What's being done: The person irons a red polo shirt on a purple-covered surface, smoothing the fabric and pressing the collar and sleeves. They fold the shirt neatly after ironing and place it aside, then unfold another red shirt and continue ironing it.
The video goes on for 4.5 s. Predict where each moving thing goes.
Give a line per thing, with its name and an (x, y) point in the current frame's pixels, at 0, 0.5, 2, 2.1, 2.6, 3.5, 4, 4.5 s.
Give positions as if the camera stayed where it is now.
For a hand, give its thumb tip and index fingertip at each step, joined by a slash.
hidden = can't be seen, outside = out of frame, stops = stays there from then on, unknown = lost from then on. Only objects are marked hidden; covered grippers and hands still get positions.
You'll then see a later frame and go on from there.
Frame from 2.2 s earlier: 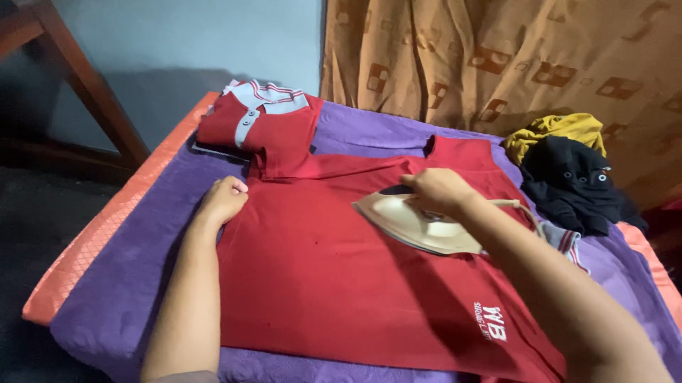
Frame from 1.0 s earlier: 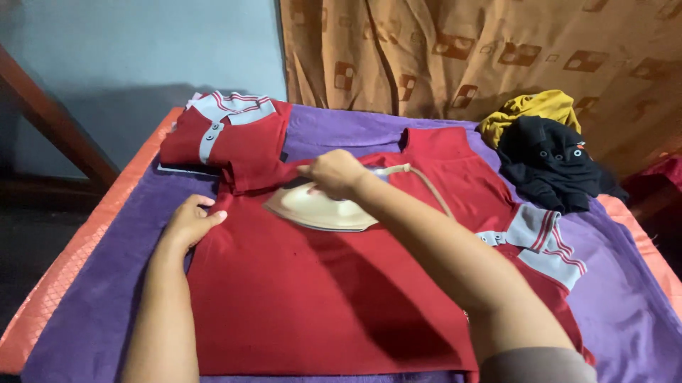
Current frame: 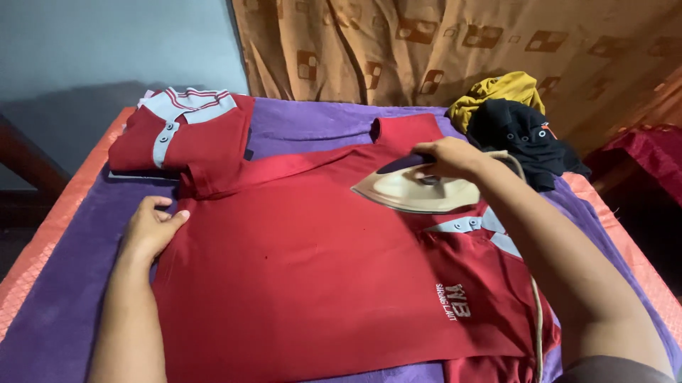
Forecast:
cream clothes iron: (419, 187) (296, 200) (378, 189) (348, 200) (383, 200) (372, 206) (340, 213) (528, 172)
left hand: (185, 213)/(168, 206) (184, 217)/(171, 209) (184, 217)/(182, 212) stops
right hand: (413, 179)/(412, 158) (291, 185)/(283, 158) (370, 180)/(371, 160) (339, 191)/(341, 170) (394, 183)/(380, 168) (369, 196)/(373, 176) (350, 192)/(341, 178) (549, 167)/(549, 140)

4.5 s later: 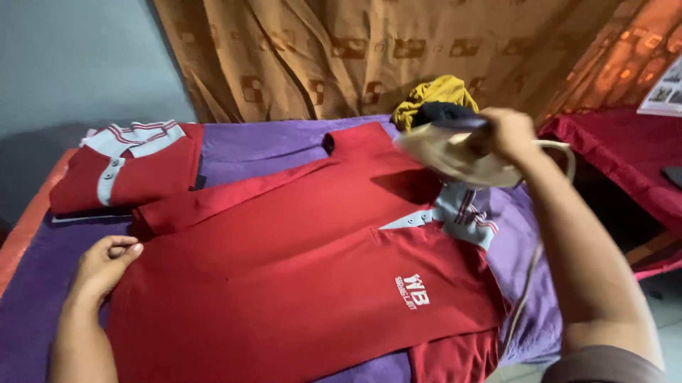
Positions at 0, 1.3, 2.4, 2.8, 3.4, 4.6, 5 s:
cream clothes iron: (464, 154) (554, 167) stops
red polo shirt with WB logo: (293, 266) (292, 251) (312, 282) (315, 283) (301, 279) (310, 277) (310, 277)
left hand: (138, 249)/(136, 242) (133, 243)/(131, 236) (140, 289)/(137, 287) (176, 231)/(171, 223) (151, 198)/(144, 188) (154, 259)/(125, 268) (139, 257)/(135, 260)
right hand: (482, 147)/(477, 123) (608, 165)/(592, 179) (514, 229)/(507, 233) (391, 179)/(388, 174) (371, 134)/(366, 121) (629, 165)/(621, 165) (559, 187)/(577, 180)

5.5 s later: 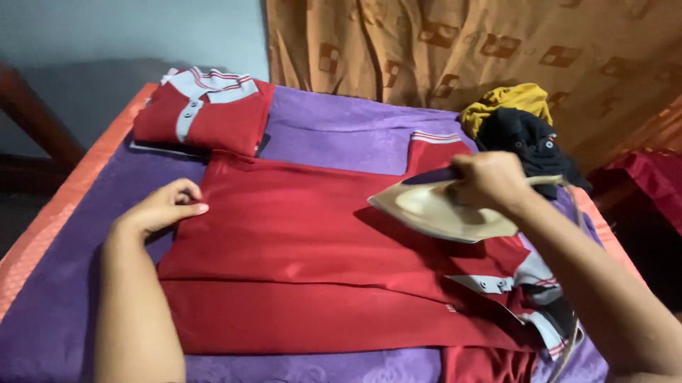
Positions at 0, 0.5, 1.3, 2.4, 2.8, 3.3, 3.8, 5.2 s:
cream clothes iron: (445, 210) (366, 215) (306, 206) (304, 195) (312, 193) (431, 207) (418, 212) (412, 204)
red polo shirt with WB logo: (346, 261) (331, 268) (340, 272) (341, 268) (333, 268) (345, 270) (331, 276) (324, 273)
left hand: (205, 209)/(199, 200) (211, 222)/(218, 196) (209, 224)/(199, 199) (219, 194)/(220, 166) (219, 190)/(208, 169) (219, 196)/(222, 180) (210, 197)/(212, 177) (204, 195)/(206, 176)
right hand: (454, 190)/(466, 179) (361, 204)/(374, 184) (286, 189)/(306, 173) (282, 176)/(306, 162) (292, 173)/(309, 156) (418, 192)/(430, 177) (406, 197)/(420, 183) (452, 171)/(466, 158)

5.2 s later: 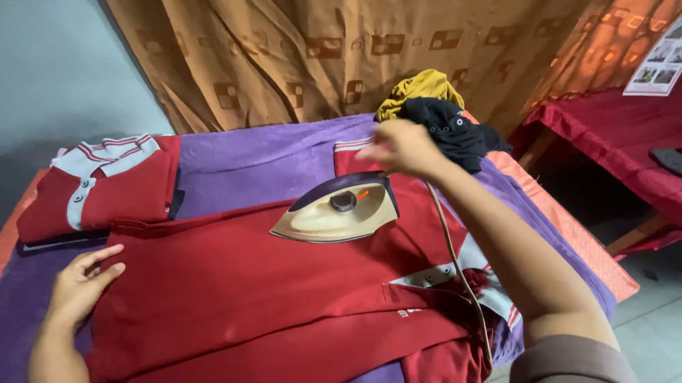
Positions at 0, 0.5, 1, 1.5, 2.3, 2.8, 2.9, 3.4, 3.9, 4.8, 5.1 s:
cream clothes iron: (339, 211) (372, 206) (415, 200) (372, 188) (382, 191) (412, 217) (417, 223) (397, 198) (425, 217) (420, 207) (403, 189)
red polo shirt with WB logo: (282, 303) (284, 300) (288, 297) (293, 303) (292, 304) (286, 291) (288, 297) (290, 299) (295, 285) (330, 281) (306, 278)
left hand: (121, 268)/(119, 247) (115, 268)/(113, 247) (118, 269)/(117, 249) (125, 268)/(126, 248) (125, 269)/(126, 250) (118, 269)/(117, 250) (120, 271)/(120, 252) (121, 273)/(120, 255) (295, 166)/(290, 149) (348, 143)/(338, 137) (341, 146)/(335, 138)
right hand: (365, 167)/(377, 150) (378, 186)/(371, 172) (403, 189)/(417, 171) (359, 156)/(378, 147) (368, 158)/(391, 154) (395, 175)/(419, 171) (400, 183)/(425, 177) (395, 168)/(404, 164) (426, 177)/(433, 178) (408, 174)/(426, 172) (392, 159)/(410, 159)

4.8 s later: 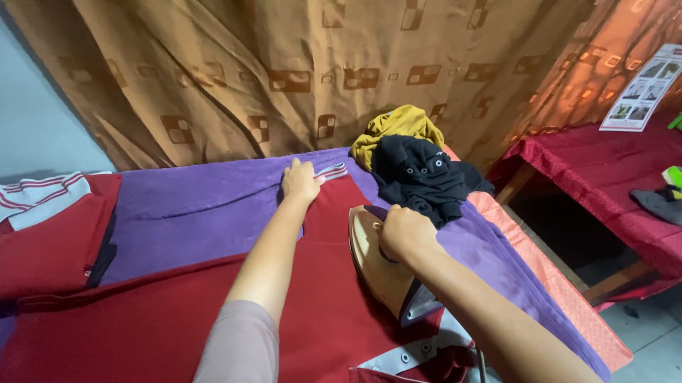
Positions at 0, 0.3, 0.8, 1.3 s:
cream clothes iron: (389, 266) (371, 243) (376, 229) (385, 263)
red polo shirt with WB logo: (293, 335) (261, 338) (249, 359) (279, 366)
left hand: (319, 178)/(309, 171) (307, 185)/(302, 175) (44, 299)/(30, 286) (79, 333)/(48, 319)
right hand: (378, 224)/(399, 221) (361, 206)/(381, 205) (367, 194)/(381, 188) (360, 229)/(389, 220)

